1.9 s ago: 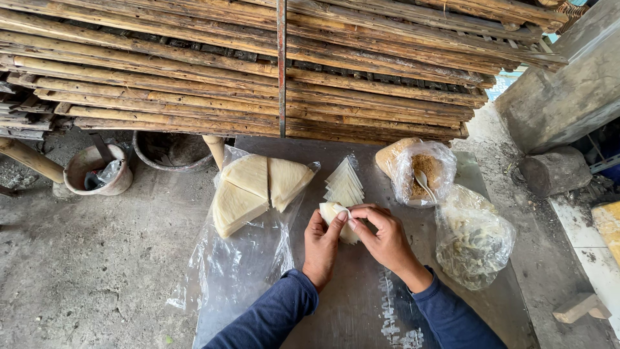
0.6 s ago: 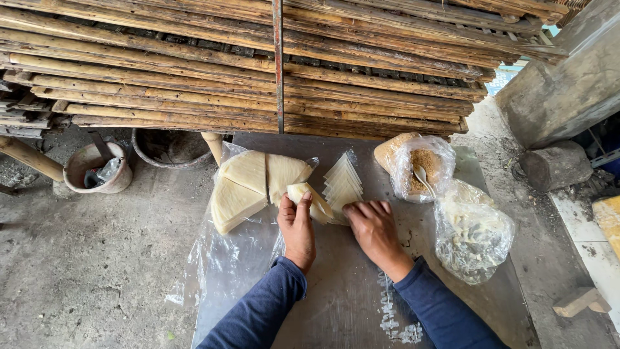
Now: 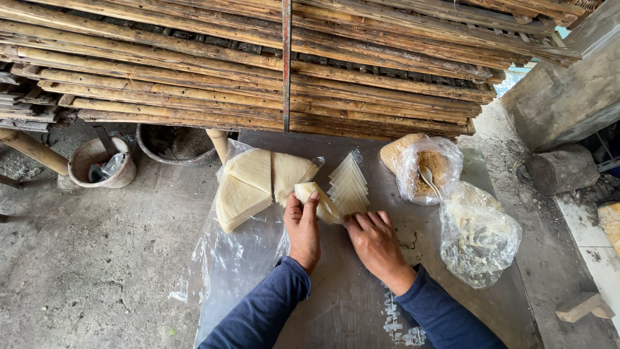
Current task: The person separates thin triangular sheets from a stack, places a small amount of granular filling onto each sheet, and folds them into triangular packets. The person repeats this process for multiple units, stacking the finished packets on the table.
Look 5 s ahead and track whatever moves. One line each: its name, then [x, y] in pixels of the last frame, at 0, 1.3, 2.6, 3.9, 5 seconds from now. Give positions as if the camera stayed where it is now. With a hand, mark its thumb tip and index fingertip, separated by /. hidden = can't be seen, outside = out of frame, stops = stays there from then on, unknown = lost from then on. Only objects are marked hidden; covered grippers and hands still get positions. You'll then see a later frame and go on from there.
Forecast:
small stack of triangular pastry sheets: [314, 198] [344, 208] [346, 206] [311, 192] [344, 209]
left hand: [313, 194]/[314, 190] [350, 208]/[347, 204] [348, 206]/[351, 202] [310, 192]/[311, 188] [349, 208]/[348, 205]
right hand: [353, 228]/[348, 218] [358, 213]/[359, 208] [362, 221]/[361, 208] [356, 215]/[353, 207] [358, 223]/[363, 201]

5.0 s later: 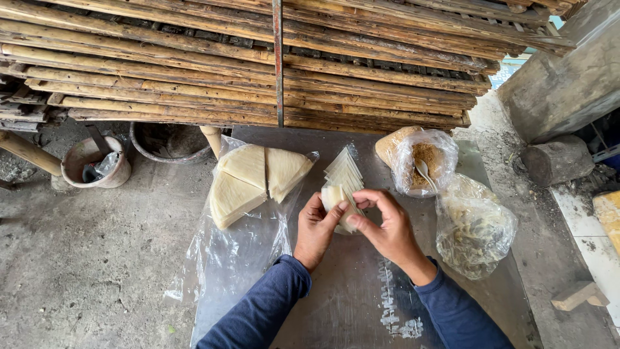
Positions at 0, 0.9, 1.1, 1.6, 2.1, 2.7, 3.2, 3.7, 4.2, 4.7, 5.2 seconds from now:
small stack of triangular pastry sheets: [337, 204] [335, 201] [342, 206] [347, 204] [339, 204] [312, 192] [316, 194] [318, 195] [355, 207] stops
thin triangular pastry sheet: hidden [367, 197] [366, 198] [364, 201] [361, 204] [341, 217] [345, 217] [346, 217] hidden hidden hidden
left hand: [343, 203]/[342, 200] [335, 196]/[336, 196] [340, 202]/[345, 200] [336, 203]/[347, 198] [335, 202]/[338, 198] [307, 191]/[308, 184] [311, 193]/[312, 185] [313, 193]/[315, 186] [346, 205]/[354, 204] [354, 210]/[356, 206] [357, 213]/[353, 211]
right hand: [351, 217]/[356, 195] [377, 192]/[373, 185] [358, 207]/[355, 199] [350, 217]/[356, 194] [366, 202]/[363, 196] [348, 223]/[339, 218] [353, 238]/[344, 230] [345, 244]/[342, 232] [357, 225]/[367, 201] [364, 218]/[369, 204] [370, 217]/[366, 207]

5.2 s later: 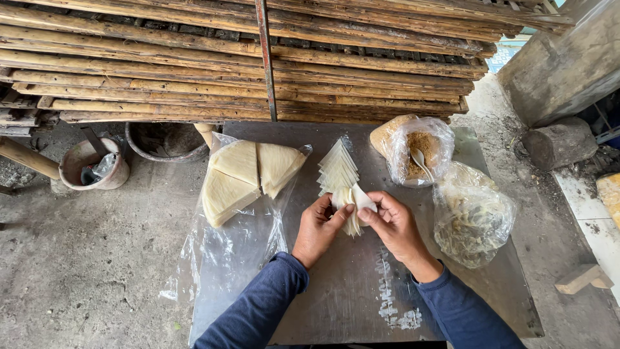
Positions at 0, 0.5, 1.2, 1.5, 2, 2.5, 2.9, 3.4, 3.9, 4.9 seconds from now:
small stack of triangular pastry sheets: [345, 206] [304, 182] [306, 184] [308, 185] [344, 205] [349, 211] [310, 185] [297, 181] [301, 184] [346, 210]
thin triangular pastry sheet: [363, 201] [382, 187] [335, 218] [336, 220] [339, 233] [339, 233] [339, 233] hidden hidden hidden
thin triangular pastry sheet: hidden hidden hidden hidden hidden [363, 205] [377, 193] [336, 224] [334, 224] [339, 241]
left hand: [351, 208]/[347, 206] [303, 183]/[303, 179] [305, 185]/[305, 181] [309, 187]/[308, 183] [349, 208]/[346, 206] [351, 214]/[347, 211] [308, 186]/[308, 179] [296, 181]/[296, 178] [301, 183]/[301, 181] [351, 211]/[346, 211]
right hand: [364, 212]/[360, 202] [384, 189]/[382, 186] [339, 238]/[335, 229] [334, 249]/[336, 231] [354, 220]/[357, 204] [364, 207]/[360, 206] [388, 186]/[385, 182] [346, 243]/[337, 231] [336, 252]/[329, 242] [362, 212]/[357, 208]

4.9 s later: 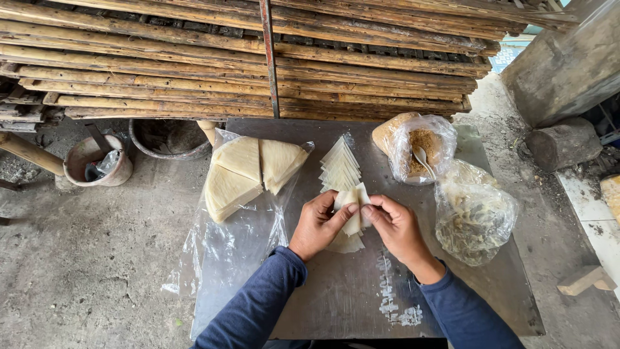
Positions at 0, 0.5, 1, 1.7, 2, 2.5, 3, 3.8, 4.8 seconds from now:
small stack of triangular pastry sheets: [349, 207] [306, 178] [307, 177] [344, 198] [357, 203] [360, 209] [347, 247] [287, 257] [291, 263]
thin triangular pastry sheet: [363, 199] [358, 195] [333, 230] [340, 245] [340, 245] [340, 245] [340, 245] [340, 245] hidden
thin triangular pastry sheet: hidden hidden hidden hidden hidden hidden hidden [369, 196] [330, 240]
left hand: [354, 208]/[349, 208] [307, 174]/[308, 174] [308, 177]/[309, 177] [345, 196]/[346, 194] [351, 202]/[359, 208] [351, 204]/[360, 205] [350, 250]/[344, 248] [278, 257]/[283, 248] [282, 263]/[288, 254]
right hand: [365, 210]/[360, 206] [369, 210]/[367, 202] [344, 250]/[337, 238] [366, 219]/[370, 205] [358, 219]/[368, 196] [371, 207]/[372, 199] [367, 249]/[360, 242] [377, 203]/[372, 196] [332, 266]/[324, 252]

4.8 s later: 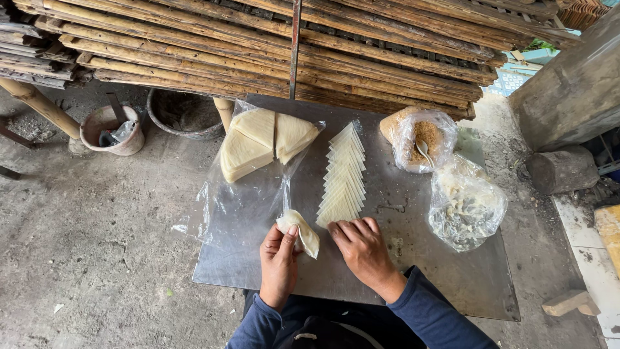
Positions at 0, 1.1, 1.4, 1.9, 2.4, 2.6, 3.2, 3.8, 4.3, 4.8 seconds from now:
small stack of triangular pastry sheets: [299, 231] [303, 236] [296, 233] [296, 234] [306, 233] [313, 229] [354, 222] [336, 228] [337, 227] [341, 241]
thin triangular pastry sheet: hidden [364, 193] [333, 223] [333, 225] [335, 231] hidden hidden hidden hidden hidden
left hand: [292, 229]/[298, 223] [301, 233]/[302, 230] [297, 232]/[294, 226] [296, 235]/[294, 225] [283, 233]/[301, 226] [272, 233]/[305, 223] [280, 229]/[310, 230] [279, 231]/[306, 232] [280, 231]/[306, 231] [312, 231]/[319, 229]
right hand: [337, 237]/[332, 223] [373, 197]/[371, 191] [344, 226]/[338, 216] [339, 248]/[330, 236] [342, 237]/[339, 224] [319, 255]/[328, 229] [360, 218]/[355, 218] [341, 242]/[335, 230] [334, 249]/[329, 239] [347, 250]/[347, 234]

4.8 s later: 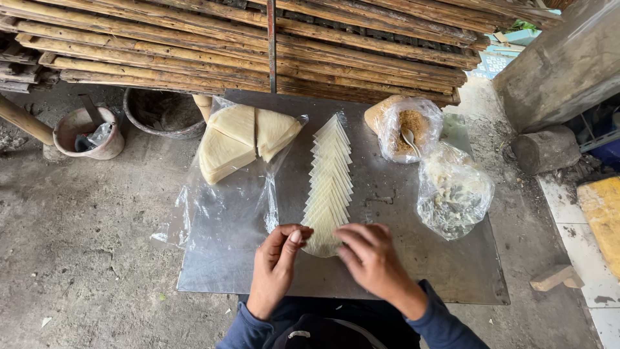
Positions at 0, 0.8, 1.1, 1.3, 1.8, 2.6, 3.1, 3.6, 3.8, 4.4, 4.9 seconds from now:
dab of white paste: hidden hidden hidden hidden [458, 194] [336, 209] [330, 208] [326, 208] [328, 204] [336, 177] [327, 187]
left hand: [297, 232]/[305, 229] [324, 227]/[314, 207] [325, 228]/[314, 206] [325, 228]/[314, 206] [324, 228]/[314, 206] [324, 227]/[312, 202] [323, 228]/[311, 203] [323, 229]/[307, 199] [323, 230]/[307, 201] [322, 230]/[315, 203] [323, 231]/[315, 204]
right hand: [335, 249]/[334, 233] [471, 203]/[455, 184] [468, 200]/[447, 178] [463, 198]/[442, 184] [475, 203]/[457, 193] [355, 225]/[344, 209] [354, 225]/[335, 206] [360, 222]/[327, 214] [362, 217]/[328, 209] [369, 192]/[340, 175] [335, 219]/[328, 194]

